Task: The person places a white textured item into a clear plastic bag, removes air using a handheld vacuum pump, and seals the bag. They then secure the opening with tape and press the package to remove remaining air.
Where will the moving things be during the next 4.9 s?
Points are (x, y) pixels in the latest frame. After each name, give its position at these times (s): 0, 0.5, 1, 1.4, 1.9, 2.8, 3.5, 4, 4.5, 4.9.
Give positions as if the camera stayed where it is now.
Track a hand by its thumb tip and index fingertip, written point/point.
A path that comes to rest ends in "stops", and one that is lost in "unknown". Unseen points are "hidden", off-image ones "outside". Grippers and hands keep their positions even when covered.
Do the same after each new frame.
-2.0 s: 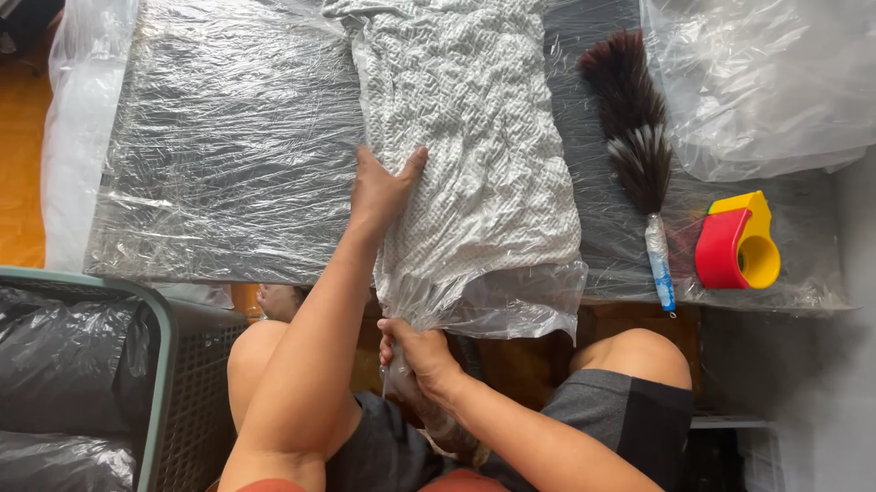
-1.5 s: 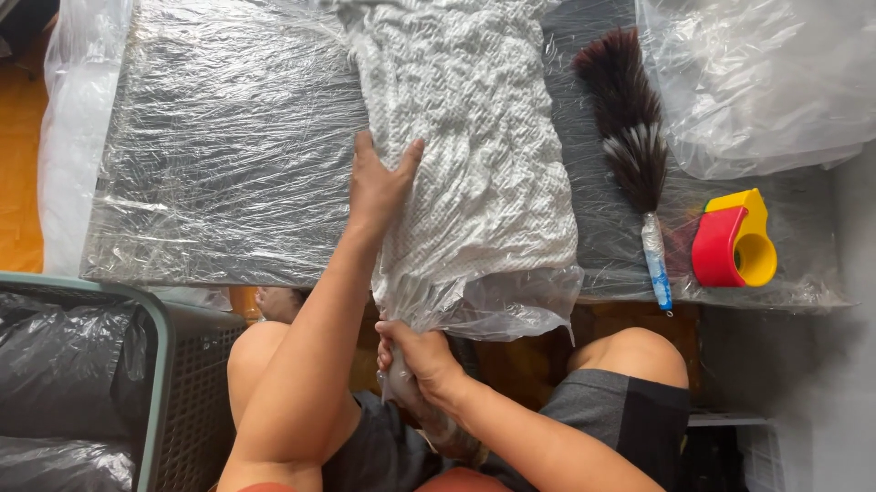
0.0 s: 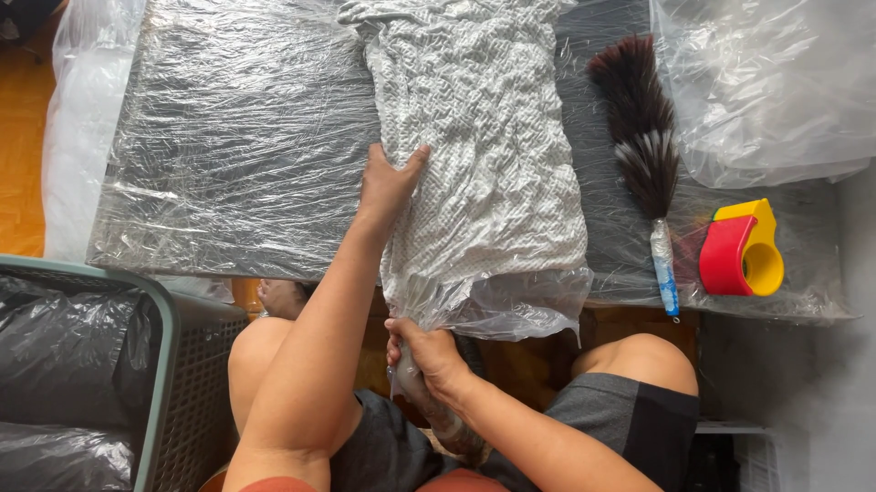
white textured item in clear plastic bag: (478, 153) (478, 154) (477, 155) (477, 155) (478, 156) (490, 150) (464, 129) (523, 173) (510, 192) (510, 175)
vacuum hose with grey nozzle: (415, 387) (415, 387) (414, 388) (414, 388) (415, 388) (405, 385) (425, 389) (433, 383) stops
left hand: (428, 147)/(387, 143) (429, 147)/(378, 142) (429, 148)/(385, 145) (430, 147)/(380, 143) (443, 148)/(384, 115) outside unknown
right hand: (389, 323)/(397, 346) (389, 323)/(397, 347) (389, 322)/(397, 345) (388, 322)/(397, 344) (389, 323)/(397, 349) (377, 331)/(380, 346) (387, 335)/(394, 356) (397, 325)/(406, 345) (399, 322)/(405, 343) (406, 325)/(412, 340)

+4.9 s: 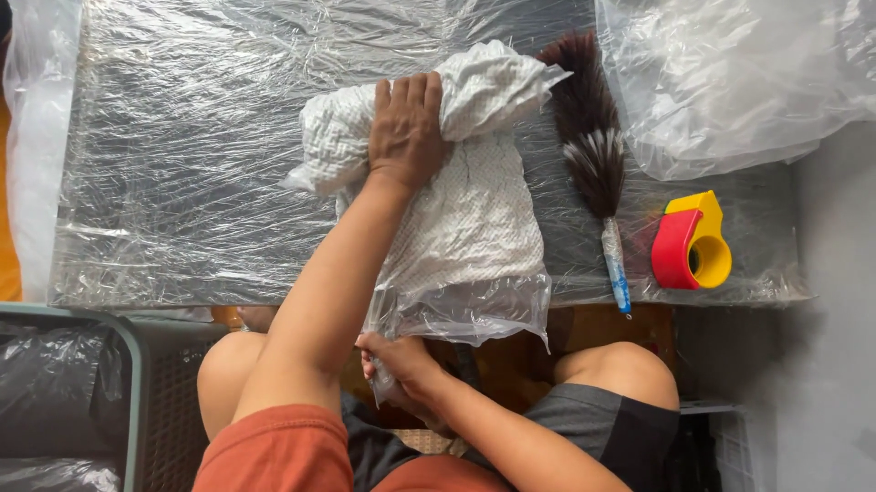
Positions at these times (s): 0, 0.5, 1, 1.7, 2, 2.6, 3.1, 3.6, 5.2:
white textured item in clear plastic bag: (452, 184) (453, 186) (457, 206) (460, 188) (451, 185) (437, 180) (438, 184) (440, 182) (441, 174)
left hand: (455, 142)/(435, 74) (523, 30)/outside (523, 183)/(487, 65) (512, 122)/(479, 76) (532, 121)/(473, 19) (376, 113)/(400, 70) (396, 119)/(406, 103) (398, 120)/(406, 95) unknown

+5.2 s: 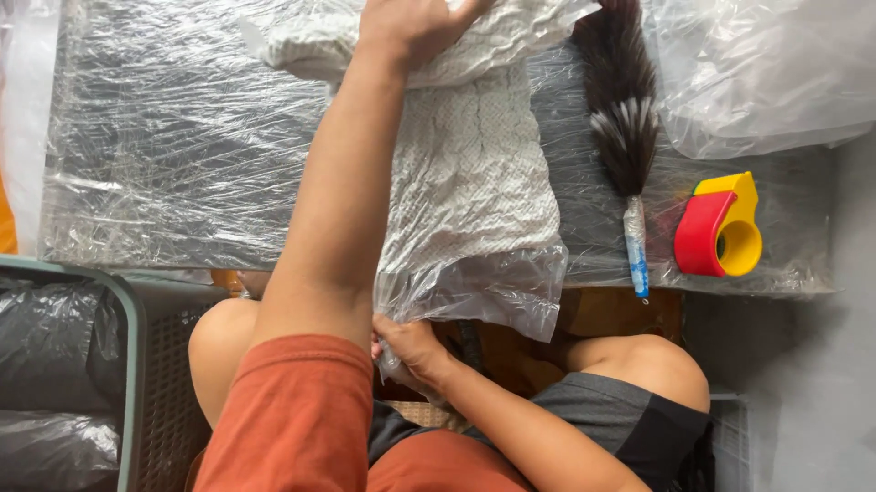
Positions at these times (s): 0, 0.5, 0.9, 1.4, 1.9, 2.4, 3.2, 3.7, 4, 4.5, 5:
white textured item in clear plastic bag: (458, 137) (465, 174) (465, 182) (467, 176) (456, 151) (446, 135) (442, 128) (448, 126) (446, 125) (437, 124) (431, 134)
vacuum hose with grey nozzle: (398, 372) (401, 370) (404, 373) (404, 373) (407, 368) (405, 362) (394, 346) (386, 353) (385, 334) (385, 325) (382, 339)
right hand: (365, 316)/(368, 332) (367, 316)/(367, 324) (370, 320)/(378, 346) (369, 317)/(376, 328) (372, 313)/(367, 313) (367, 300)/(380, 317) (362, 274)/(370, 294) (365, 252)/(370, 261) (368, 234)/(369, 250) (367, 223)/(365, 244) (361, 234)/(364, 250)

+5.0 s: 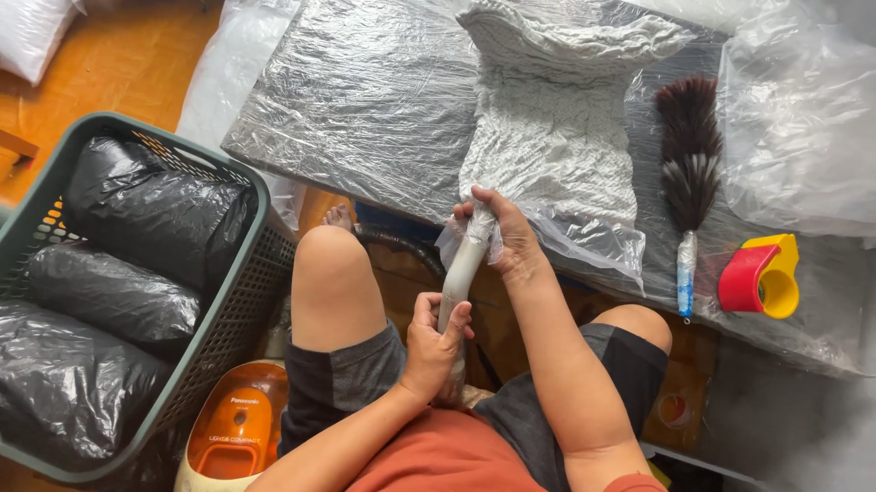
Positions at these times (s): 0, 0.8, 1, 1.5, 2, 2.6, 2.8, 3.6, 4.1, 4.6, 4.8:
white textured item in clear plastic bag: (554, 123) (548, 123) (550, 123) (549, 118) (550, 116) (553, 130) (556, 128) (517, 190) (554, 143) (552, 117) (554, 118)
vacuum hose with grey nozzle: (460, 276) (445, 295) (429, 299) (394, 288) (434, 276) (474, 279) (469, 270) (468, 255) stops
left hand: (465, 301)/(455, 303) (445, 330)/(436, 331) (423, 340)/(424, 338) (398, 308)/(404, 314) (438, 276)/(443, 288) (558, 263)/(541, 267) (589, 261)/(573, 269) (259, 395)/(242, 412) (270, 490)/(243, 486) unknown
right hand: (473, 186)/(469, 201) (466, 186)/(472, 195) (474, 186)/(475, 193) (477, 232)/(483, 242) (482, 243)/(492, 240) (490, 244)/(498, 249) (494, 238)/(505, 246) (512, 244)/(530, 253) (511, 241)/(520, 249) (506, 228)/(514, 231) (508, 231)/(515, 235)

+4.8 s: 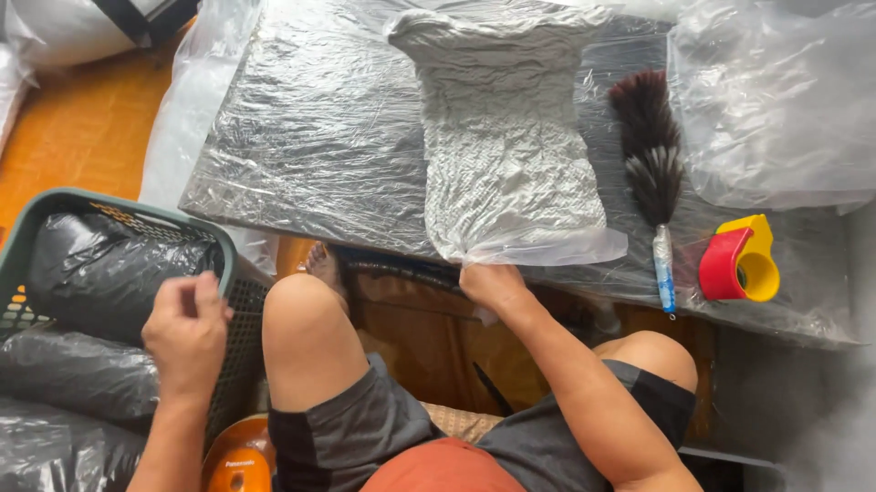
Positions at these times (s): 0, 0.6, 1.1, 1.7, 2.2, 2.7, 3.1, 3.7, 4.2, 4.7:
white textured item in clear plastic bag: (506, 134) (513, 133) (397, 94) (424, 190) (420, 200) (498, 100) (474, 150) (482, 136) (487, 142) (478, 149)
left hand: (219, 282)/(220, 296) (469, 146)/(458, 166) (563, 187)/(498, 109) (385, 196)/(343, 199) (372, 185)/(334, 192) (641, 62)/outside (446, 204)/(406, 209) (478, 138)/(445, 130) (422, 176)/(409, 176) (458, 268)/(460, 270)
right hand: (479, 252)/(487, 254) (488, 266)/(498, 271) (496, 232)/(500, 253) (482, 284)/(476, 304) (490, 316)/(491, 334) (466, 252)/(483, 269) (456, 274)/(462, 295) (454, 259)/(466, 258) (423, 241)/(447, 243) (436, 283)/(445, 281)

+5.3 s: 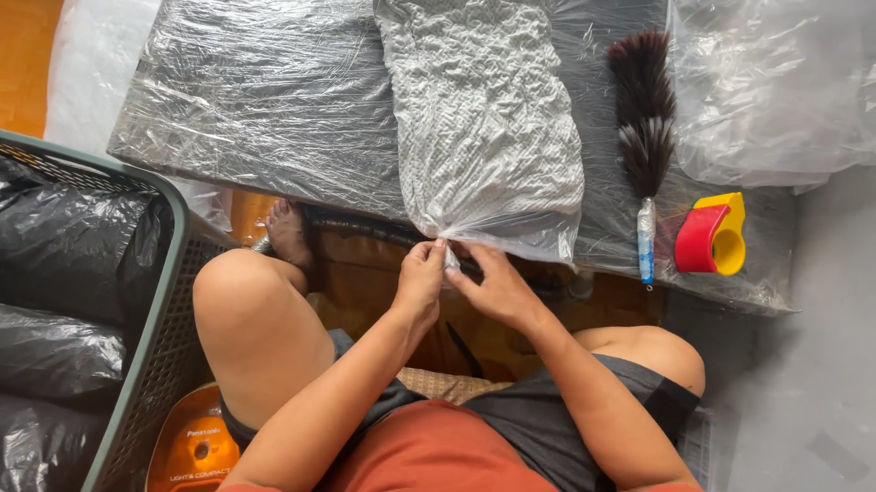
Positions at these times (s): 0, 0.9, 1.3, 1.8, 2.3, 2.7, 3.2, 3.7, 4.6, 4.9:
white textured item in clear plastic bag: (486, 116) (484, 100) (481, 107) (481, 106) (479, 93) (479, 86) (479, 84) (520, 105) stops
left hand: (443, 239)/(450, 245) (439, 222)/(448, 233) (431, 231)/(440, 240) (434, 230)/(443, 240) (433, 234)/(445, 243) (433, 233)/(445, 242) (437, 222)/(447, 231) (439, 218)/(450, 231) (432, 229)/(437, 241) (426, 237)/(419, 237)
right hand: (447, 277)/(457, 241) (507, 210)/(510, 198) (500, 219)/(497, 212) (511, 222)/(504, 201) (491, 203)/(505, 199) (495, 199)/(517, 178) (515, 184)/(589, 151) (526, 203)/(589, 176) (451, 237)/(433, 229) (446, 239)/(435, 233)

